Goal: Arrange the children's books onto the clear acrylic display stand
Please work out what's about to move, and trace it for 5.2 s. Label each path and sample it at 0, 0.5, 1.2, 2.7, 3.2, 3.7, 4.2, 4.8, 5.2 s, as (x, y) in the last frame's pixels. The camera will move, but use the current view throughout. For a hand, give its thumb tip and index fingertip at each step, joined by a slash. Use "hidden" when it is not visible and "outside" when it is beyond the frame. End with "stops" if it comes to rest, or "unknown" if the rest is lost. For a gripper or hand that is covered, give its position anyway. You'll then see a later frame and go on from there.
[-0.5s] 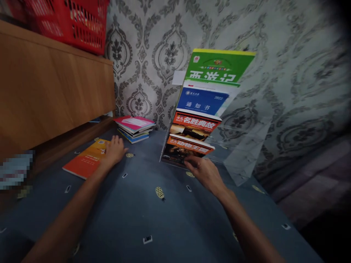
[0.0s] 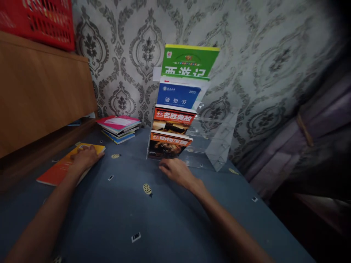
orange and yellow storybook: (71, 164) (82, 171) (142, 242) (148, 213) (172, 193) (139, 200) (139, 199) (143, 199) (140, 198)
left hand: (104, 150)/(94, 150) (100, 152)/(94, 151) (138, 180)/(138, 176) (142, 179)/(148, 188) (139, 173)/(141, 176) (133, 173)/(127, 180) (130, 172)/(128, 176) (156, 197)/(157, 178) (144, 187)/(146, 171)
right hand: (161, 167)/(160, 167) (155, 171)/(156, 173) (139, 188)/(140, 176) unknown

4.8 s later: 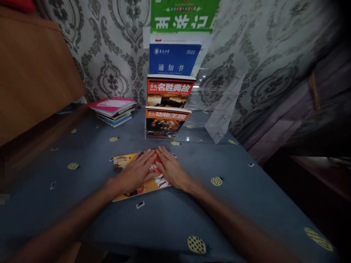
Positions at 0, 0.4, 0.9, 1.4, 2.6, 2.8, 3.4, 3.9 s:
orange and yellow storybook: (143, 174) (140, 174) (141, 173) (143, 167) (139, 159) (136, 158) (136, 161) (137, 162)
left hand: (156, 172)/(156, 155) (144, 165)/(145, 151) (130, 157)/(132, 156) (130, 161)/(128, 159) (152, 182)/(163, 176) (151, 180)/(162, 173) (153, 179)/(158, 170) (136, 154)/(143, 147)
right hand: (156, 163)/(154, 150) (156, 163)/(154, 151) (159, 195)/(151, 162) (159, 156)/(158, 151) (147, 145)/(146, 142) (147, 144)/(146, 142) (144, 145)/(142, 142) (145, 147)/(143, 143)

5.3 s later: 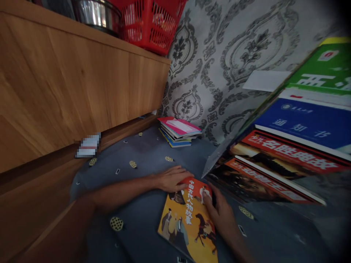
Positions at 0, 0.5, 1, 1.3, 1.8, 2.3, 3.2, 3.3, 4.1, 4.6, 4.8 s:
orange and yellow storybook: (189, 217) (187, 219) (185, 213) (185, 214) (188, 218) (198, 233) (212, 249) (210, 248) (214, 248) (208, 240) (212, 232)
left hand: (188, 187)/(194, 178) (191, 186)/(195, 180) (186, 179)/(190, 176) (188, 181)/(188, 178) (193, 181)/(188, 176) (199, 193)/(195, 192) (238, 232)/(217, 221) (228, 225)/(212, 215) (235, 230)/(219, 225) (205, 192)/(196, 180) (206, 188)/(197, 183)
right hand: (204, 192)/(204, 183) (205, 193)/(203, 183) (202, 210)/(205, 193) (202, 232)/(207, 208) (221, 234)/(222, 209) (225, 242)/(212, 223) (234, 253)/(220, 210) (236, 255)/(222, 209) (245, 248)/(219, 208) (238, 235)/(223, 215) (248, 234)/(233, 217)

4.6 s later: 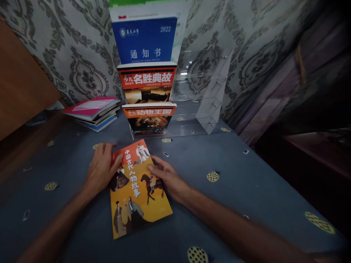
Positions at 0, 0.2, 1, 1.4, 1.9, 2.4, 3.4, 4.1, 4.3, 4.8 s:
orange and yellow storybook: (138, 186) (139, 178) (140, 184) (150, 200) (149, 199) (139, 185) (124, 163) (136, 152) (136, 158) (130, 161)
left hand: (123, 153)/(118, 148) (121, 150)/(122, 149) (123, 154)/(133, 157) (135, 167)/(140, 171) (135, 165)/(143, 169) (123, 154)/(131, 156) (101, 143)/(120, 143) (102, 135)/(122, 130) (114, 152)/(127, 152) (118, 168)/(122, 160)
right hand: (146, 166)/(143, 158) (150, 160)/(148, 154) (153, 157)/(148, 157) (160, 145)/(154, 154) (162, 145)/(150, 155) (151, 155)/(142, 159) (141, 198)/(136, 180) (145, 164)/(143, 151) (148, 169)/(145, 155) (152, 174)/(145, 160)

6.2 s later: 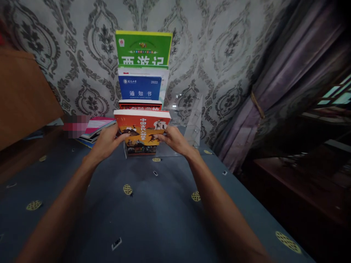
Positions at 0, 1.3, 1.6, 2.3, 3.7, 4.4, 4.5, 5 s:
orange and yellow storybook: (142, 129) (141, 139) (141, 139) (141, 139) (142, 138) (143, 138) stops
left hand: (130, 134)/(128, 131) (125, 133)/(123, 127) (126, 133)/(126, 131) (125, 133)/(125, 127) (123, 133)/(126, 126) (118, 138)/(124, 132) (113, 136)/(119, 130) (110, 136)/(117, 132)
right hand: (152, 135)/(151, 133) (155, 133)/(158, 129) (155, 133)/(156, 133) (156, 133)/(156, 135) (156, 134)/(156, 133) (156, 143)/(158, 132) (159, 143)/(160, 130) (163, 140)/(163, 133)

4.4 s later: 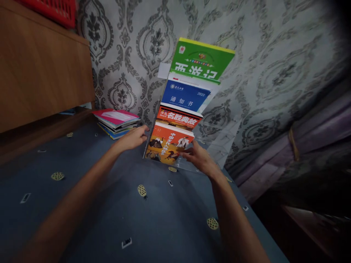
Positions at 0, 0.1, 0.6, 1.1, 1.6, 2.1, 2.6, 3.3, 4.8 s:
pink booklet with white label: (116, 117) (116, 117) (116, 117) (116, 117) (116, 117) (116, 117) (116, 116) (115, 116) (122, 187)
left hand: (145, 137)/(150, 132) (141, 134)/(147, 129) (137, 133)/(144, 130) (141, 136)/(148, 132) (148, 137)/(154, 132) (134, 133)/(138, 129) (113, 125)/(117, 121) (111, 122)/(113, 125) (112, 162)/(109, 156)
right hand: (179, 153)/(183, 141) (183, 154)/(185, 141) (186, 152)/(187, 145) (187, 152)/(187, 144) (186, 152)/(186, 142) (189, 152)/(188, 143) (193, 149)/(190, 145) (194, 150)/(190, 143) (145, 187)/(141, 181)

